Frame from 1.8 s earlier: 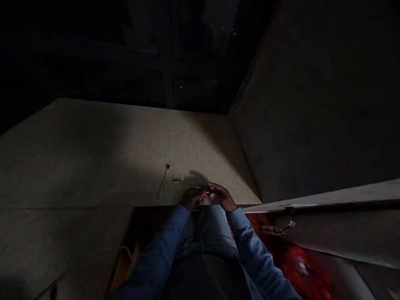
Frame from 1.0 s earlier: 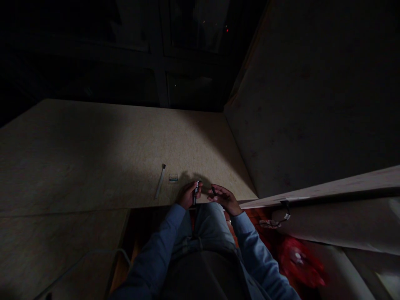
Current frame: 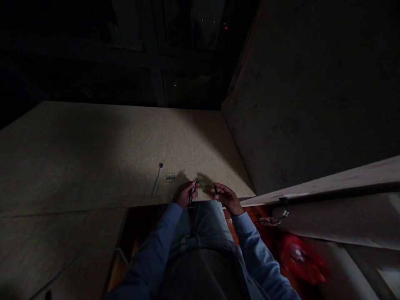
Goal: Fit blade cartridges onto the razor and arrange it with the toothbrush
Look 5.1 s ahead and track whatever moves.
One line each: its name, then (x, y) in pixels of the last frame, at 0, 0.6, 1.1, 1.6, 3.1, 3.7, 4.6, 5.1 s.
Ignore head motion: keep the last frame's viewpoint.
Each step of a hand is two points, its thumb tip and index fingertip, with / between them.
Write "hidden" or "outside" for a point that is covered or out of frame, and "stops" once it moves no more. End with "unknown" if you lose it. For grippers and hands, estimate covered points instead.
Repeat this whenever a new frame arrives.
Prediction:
left hand: (195, 182)/(197, 185) (194, 180)/(197, 183) (191, 177)/(193, 181) (190, 178)/(192, 181) stops

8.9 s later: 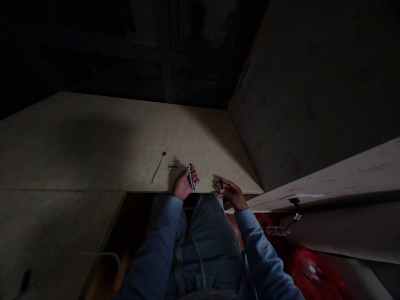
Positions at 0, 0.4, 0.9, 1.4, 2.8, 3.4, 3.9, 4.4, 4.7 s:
razor handle: (191, 177) (198, 182) (199, 185) (201, 173) (198, 174) (198, 174) (198, 174) (200, 171) (203, 175)
dark blade cartridge: (221, 184) (216, 179) (213, 174) (216, 174) (218, 172) stops
left hand: (191, 167)/(193, 169) (199, 174)/(200, 176) (203, 176)/(204, 185) (207, 168)/(206, 172) unknown
right hand: (220, 191)/(220, 180) (216, 188)/(215, 175) (210, 183)/(210, 170) (213, 180)/(214, 170) (216, 178)/(217, 170) stops

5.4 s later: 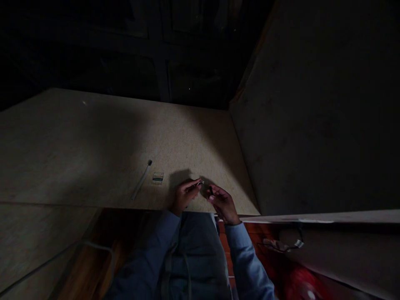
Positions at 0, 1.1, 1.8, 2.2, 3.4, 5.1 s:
razor handle: (194, 189) (198, 193) (194, 192) (194, 191) (230, 191) (228, 193)
dark blade cartridge: (210, 191) (210, 191) (219, 195) (237, 194) hidden (247, 190)
left hand: (202, 187)/(202, 180) (205, 193)/(208, 187) (203, 190)/(200, 185) (203, 189)/(199, 185) (233, 180)/(232, 173) (143, 187)/(144, 181)
right hand: (209, 198)/(210, 186) (211, 199)/(212, 187) (219, 202)/(219, 190) (236, 204)/(237, 188) (246, 187)/(240, 185) (194, 190)/(196, 193)

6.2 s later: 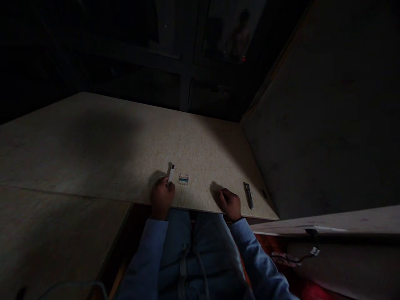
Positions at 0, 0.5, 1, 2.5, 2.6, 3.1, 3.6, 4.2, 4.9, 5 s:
razor handle: (248, 195) (248, 195) (248, 193) (230, 198) (231, 196) (235, 185) (228, 190) stops
white toothbrush with dark bristles: (169, 178) (171, 178) (175, 179) (177, 184) stops
blade cartridge with teal strip: (183, 179) (183, 179) (183, 179) (213, 179) (217, 179) (222, 185) (218, 188) (224, 189) stops
left hand: (171, 183)/(170, 179) (173, 182)/(172, 180) (178, 181)/(178, 176) (217, 184)/(209, 179) (219, 185)/(212, 178) (225, 191)/(219, 184) (216, 191)/(214, 189) (223, 196)/(218, 177) (228, 205)/(221, 183) (227, 205)/(222, 184)
right hand: (219, 191)/(217, 196) (230, 191)/(226, 195) (244, 191)/(245, 191) (231, 194)/(227, 191) (230, 192)/(228, 190) (225, 185)/(222, 186) (221, 193)/(216, 193) (231, 195)/(226, 192) (230, 199)/(226, 196) (230, 199)/(227, 196)

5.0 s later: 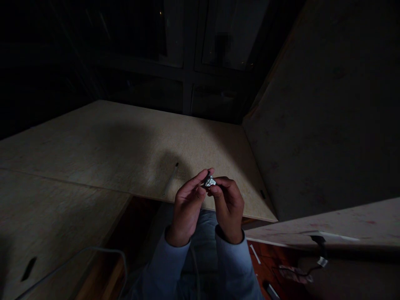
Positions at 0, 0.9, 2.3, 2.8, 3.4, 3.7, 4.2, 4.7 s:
razor handle: (211, 182) (213, 183) (214, 183) (214, 184) (219, 183) (216, 184) (211, 184) (213, 189)
blade cartridge with teal strip: (206, 178) (209, 180) (210, 180) (210, 181) (216, 181) (212, 180) (207, 180) (208, 184)
left hand: (205, 189)/(205, 172) (211, 189)/(211, 175) (210, 188)/(210, 175) (210, 189)/(205, 175) (215, 188)/(212, 173) (213, 188)/(208, 174) (206, 188)/(201, 175) (206, 189)/(205, 180)
right hand: (213, 187)/(210, 184) (214, 188)/(212, 186) (215, 187)/(212, 184) (216, 188)/(212, 183) (221, 185)/(217, 183) (218, 185)/(214, 184) (213, 187)/(208, 183) (214, 193)/(209, 190)

